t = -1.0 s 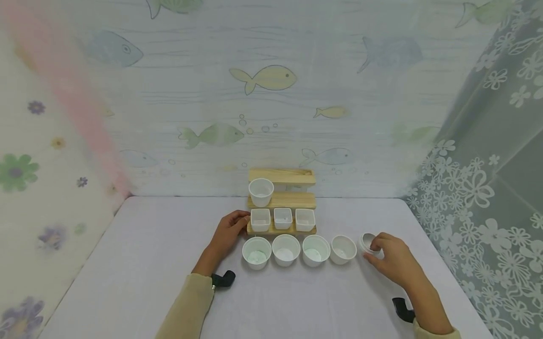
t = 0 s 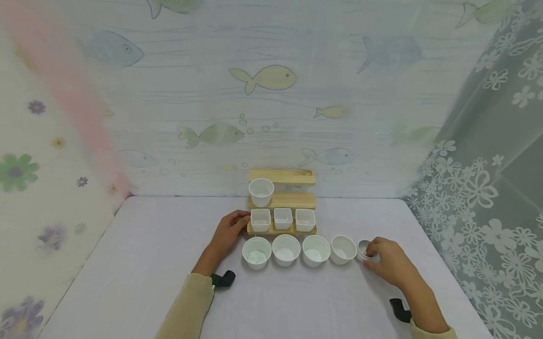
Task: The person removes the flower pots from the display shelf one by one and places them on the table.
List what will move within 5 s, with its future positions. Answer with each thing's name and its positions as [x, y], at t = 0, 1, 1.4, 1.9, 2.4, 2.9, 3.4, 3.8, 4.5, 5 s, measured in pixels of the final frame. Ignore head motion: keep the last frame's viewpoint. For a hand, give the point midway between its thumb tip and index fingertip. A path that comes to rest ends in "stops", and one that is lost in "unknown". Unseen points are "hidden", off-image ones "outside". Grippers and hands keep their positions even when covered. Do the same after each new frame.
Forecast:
left hand: [248, 216] [248, 216] [248, 213] [248, 216] [249, 223] [251, 233] [253, 238] [255, 244] [255, 244] [252, 234]
right hand: [361, 261] [350, 245] [337, 236] [329, 229] [321, 227] [318, 228] [312, 226] [305, 228] [285, 225] [266, 217]

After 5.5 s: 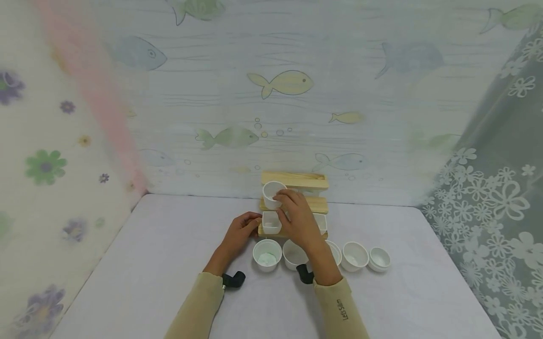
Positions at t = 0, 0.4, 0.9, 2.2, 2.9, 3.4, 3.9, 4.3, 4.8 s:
round white pot with rim: [274, 195] [278, 195] [279, 194] [294, 200] [313, 207] [327, 215] [345, 218] [358, 221] [376, 229]
right hand: [273, 204] [276, 204] [278, 203] [293, 213] [313, 222] [325, 231] [343, 234] [356, 236] [373, 244]

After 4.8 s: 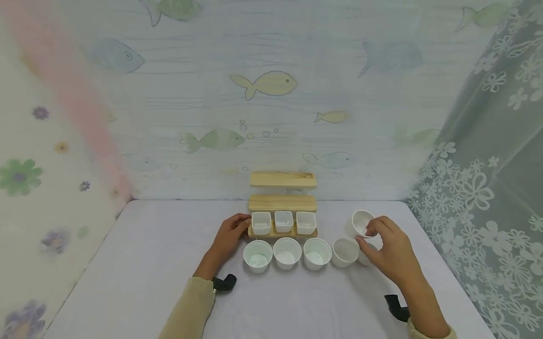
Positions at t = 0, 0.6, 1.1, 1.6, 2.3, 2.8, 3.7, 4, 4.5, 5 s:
round white pot with rim: [363, 223] [380, 228] [394, 233] [396, 242] [384, 244] [387, 247] [394, 245] stops
left hand: [249, 219] [249, 219] [248, 216] [249, 216] [247, 199] [248, 208] [256, 205] stops
right hand: [360, 237] [375, 241] [388, 247] [391, 253] [375, 249] [379, 252] [380, 230] [365, 222] [345, 216] [328, 213]

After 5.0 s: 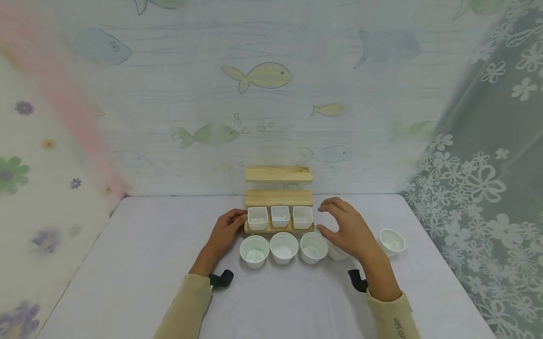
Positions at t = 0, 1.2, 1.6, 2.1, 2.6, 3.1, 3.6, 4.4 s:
square white pot: [302, 217] [303, 213] [302, 212] [302, 211] [303, 210] [303, 211] [299, 213] [285, 224]
left hand: [245, 215] [244, 205] [243, 202] [242, 199] [242, 199] [243, 205] [243, 206] [244, 217]
right hand: [316, 220] [293, 216] [292, 214] [291, 211] [292, 210] [295, 216] [292, 218] [289, 238]

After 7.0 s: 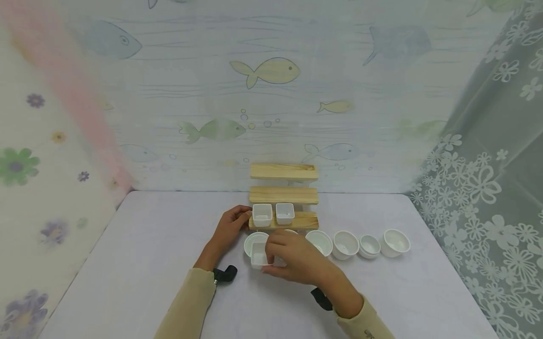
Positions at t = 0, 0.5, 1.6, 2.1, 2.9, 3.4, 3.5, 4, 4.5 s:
square white pot: [261, 255] [255, 263] [255, 279] [256, 280] [257, 280] [259, 283] [255, 273] stops
right hand: [264, 265] [259, 275] [259, 292] [260, 292] [260, 291] [261, 295] [260, 295] [259, 289] [268, 269]

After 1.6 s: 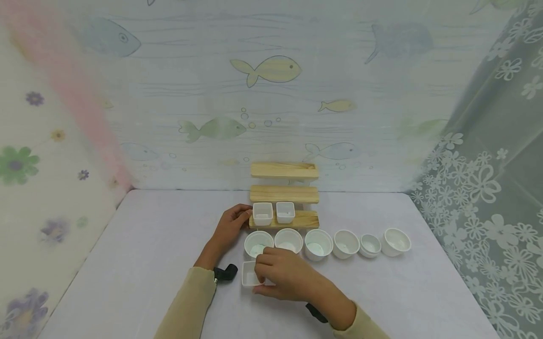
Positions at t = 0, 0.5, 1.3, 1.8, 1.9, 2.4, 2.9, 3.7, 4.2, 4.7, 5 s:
right hand: [256, 286] [258, 287] [258, 285] [259, 290] [258, 290] [257, 283] [266, 264] [279, 237] [278, 210] stops

